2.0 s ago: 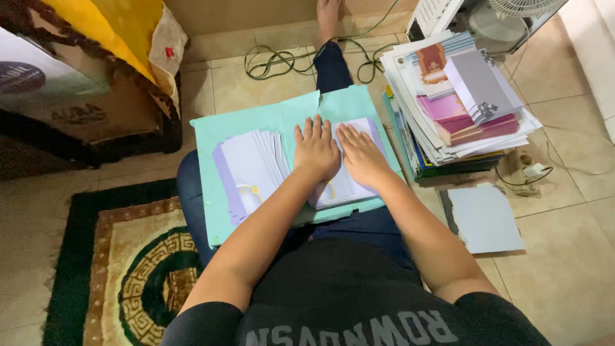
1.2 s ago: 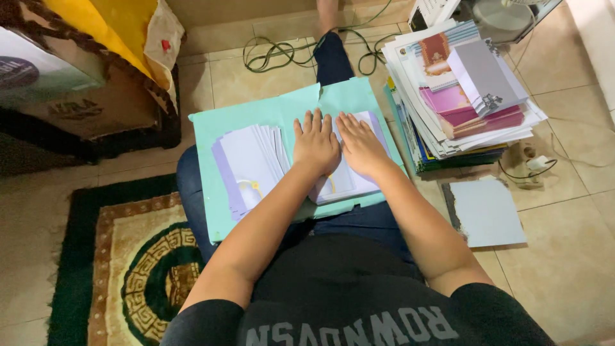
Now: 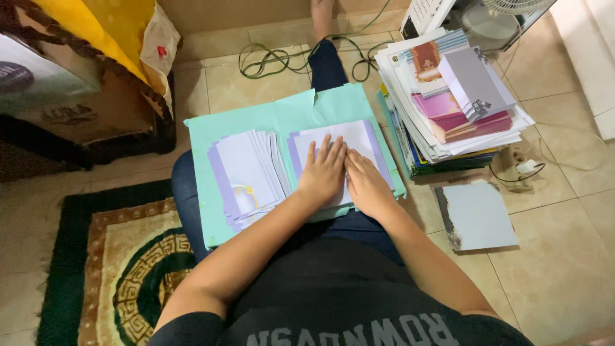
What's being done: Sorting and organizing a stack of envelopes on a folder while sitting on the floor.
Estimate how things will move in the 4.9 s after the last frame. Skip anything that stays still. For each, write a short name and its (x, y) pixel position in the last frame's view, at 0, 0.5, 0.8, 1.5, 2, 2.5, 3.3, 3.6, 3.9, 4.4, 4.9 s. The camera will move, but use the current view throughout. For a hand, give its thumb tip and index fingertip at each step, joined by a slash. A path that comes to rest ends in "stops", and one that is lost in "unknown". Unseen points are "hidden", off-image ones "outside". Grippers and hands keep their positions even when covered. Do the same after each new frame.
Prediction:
white and lavender folding card: (318, 171) (294, 173) (248, 174) (243, 179) stops
white and lavender folding card: hidden (342, 163) (342, 163) (342, 163) (342, 163) (341, 161) (340, 158) (335, 159) (336, 161) (328, 159) (324, 167)
left hand: (341, 172)/(344, 146) (286, 209)/(318, 182) (271, 216)/(279, 189) (324, 200)/(333, 191) (356, 204)/(344, 158) (359, 198)/(344, 158) (347, 178)/(343, 162) (342, 171)/(343, 165) (342, 172)/(340, 166) (335, 176)/(339, 163) (343, 154)/(340, 131)
right hand: (348, 176)/(341, 155) (351, 174)/(345, 157) (352, 177)/(339, 166) (351, 239)/(369, 238) (351, 206)/(369, 216) (383, 160)/(387, 165) (353, 173)/(356, 160) (337, 190)/(342, 170) (346, 183)/(351, 157) (347, 170)/(343, 154) (351, 177)/(343, 157)

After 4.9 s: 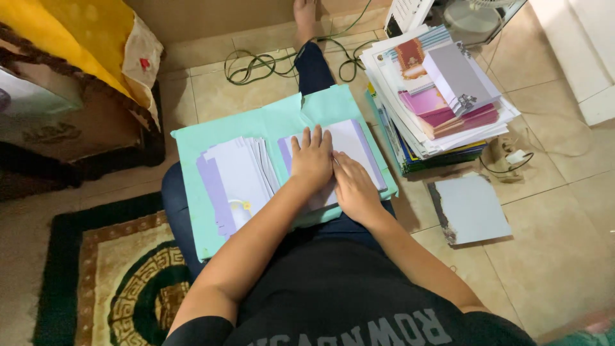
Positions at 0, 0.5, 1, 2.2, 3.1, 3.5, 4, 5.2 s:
white and lavender folding card: (312, 170) (308, 171) (307, 172) (307, 172) (306, 172) (307, 171) (306, 171) (233, 184)
left hand: (331, 156)/(327, 133) (319, 153)/(312, 132) (316, 154)/(307, 132) (317, 153)/(307, 131) (317, 154)/(308, 131) (318, 154)/(308, 130) (315, 155)/(306, 132) (262, 213)/(270, 188)
right hand: (340, 179)/(331, 159) (333, 167)/(320, 145) (330, 154)/(316, 132) (342, 184)/(327, 162) (335, 169)/(321, 145) (337, 175)/(322, 156) (328, 151)/(309, 132) (336, 181)/(335, 155)

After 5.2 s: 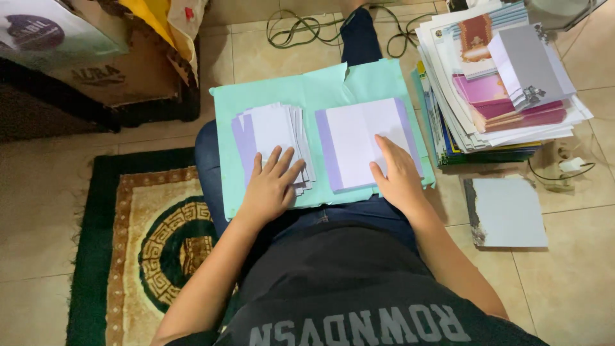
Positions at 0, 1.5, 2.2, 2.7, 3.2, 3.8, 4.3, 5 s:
white and lavender folding card: (368, 144) (364, 142) (350, 149) stops
left hand: (292, 185)/(303, 162) (375, 142)/(376, 135) (365, 141)/(369, 108) (360, 128)/(358, 106) (361, 132)/(357, 106) (362, 131)/(357, 105) (361, 128)/(357, 105) (369, 131)/(362, 106)
right hand: (371, 164)/(376, 136) (397, 157)/(384, 140) (382, 167)/(370, 145) (377, 148)/(365, 124) (371, 133)/(362, 109) (377, 158)/(368, 134) (380, 163)/(373, 136) (381, 170)/(375, 143)

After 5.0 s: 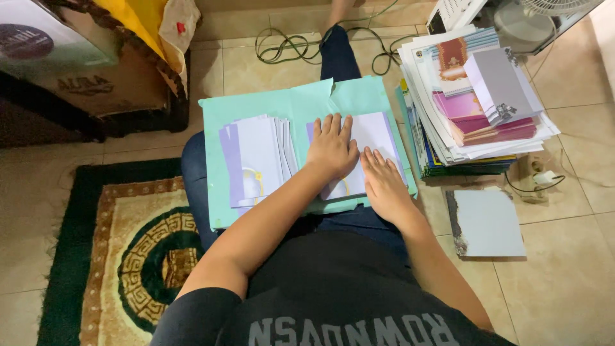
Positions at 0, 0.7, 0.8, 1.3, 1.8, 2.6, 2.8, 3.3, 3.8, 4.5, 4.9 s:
white and lavender folding card: (334, 159) (334, 158) (333, 158) (332, 158) (333, 157) (252, 160) stops
white and lavender folding card: hidden hidden hidden hidden hidden (355, 156) (355, 156) (357, 152) (343, 157) (345, 152) (334, 160)
left hand: (355, 143)/(348, 119) (353, 163)/(347, 135) (352, 163)/(347, 135) (353, 163)/(346, 134) (360, 173)/(360, 143) (282, 196)/(285, 169) (316, 179)/(305, 156) (363, 168)/(362, 147) (357, 141)/(361, 141) (348, 152)/(353, 145) (353, 159)/(356, 139)
right hand: (367, 180)/(361, 154) (357, 150)/(351, 127) (359, 156)/(353, 132) (354, 138)/(346, 118) (367, 168)/(359, 148) (368, 168)/(365, 150) (379, 165)/(393, 146) (390, 159)/(400, 150) (377, 168)/(365, 158) (363, 171)/(358, 145) (360, 172)/(357, 150)

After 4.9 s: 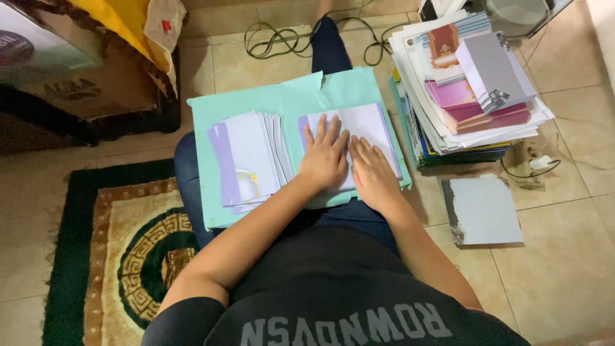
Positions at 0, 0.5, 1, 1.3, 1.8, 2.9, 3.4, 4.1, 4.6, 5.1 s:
left hand: (345, 153)/(347, 132) (344, 138)/(342, 115) (343, 138)/(342, 114) (343, 141)/(340, 115) (344, 141)/(338, 115) (340, 140)/(337, 115) (340, 141)/(336, 115) (344, 144)/(339, 119) (338, 132)/(332, 108) (338, 132)/(331, 109)
right hand: (353, 165)/(349, 143) (356, 153)/(348, 129) (360, 166)/(350, 143) (353, 141)/(344, 117) (355, 153)/(344, 129) (353, 156)/(344, 132) (346, 134)/(340, 111) (351, 149)/(344, 123) (357, 172)/(353, 147) (346, 135)/(343, 111)

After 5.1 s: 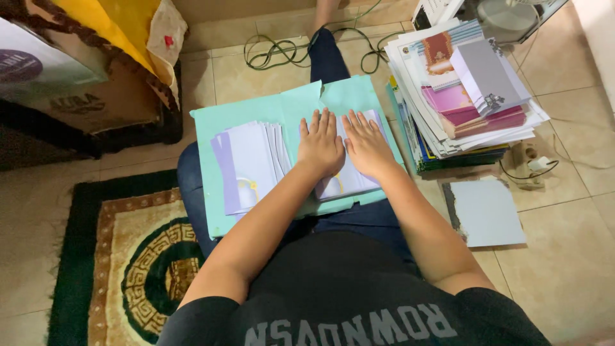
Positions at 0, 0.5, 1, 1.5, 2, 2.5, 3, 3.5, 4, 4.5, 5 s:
white and lavender folding card: (328, 160) (327, 160) (328, 160) (326, 163) (261, 143) (250, 172) (246, 167) stops
left hand: (339, 139)/(332, 116) (349, 157)/(341, 132) (347, 166)/(350, 141) (330, 197)/(353, 180) (277, 184)/(294, 165) (264, 205)/(275, 185) (298, 194)/(310, 171) (354, 179)/(351, 149) (361, 171)/(357, 144) (362, 167)/(355, 144) (346, 146)/(347, 135)
right hand: (347, 141)/(343, 118) (356, 162)/(349, 137) (364, 160)/(355, 142) (369, 163)/(361, 148) (370, 164)/(363, 151) (370, 165)/(363, 152) (369, 167)/(364, 154) (367, 167)/(365, 155) (369, 167)/(368, 155) (383, 163)/(395, 147) (357, 173)/(358, 152)

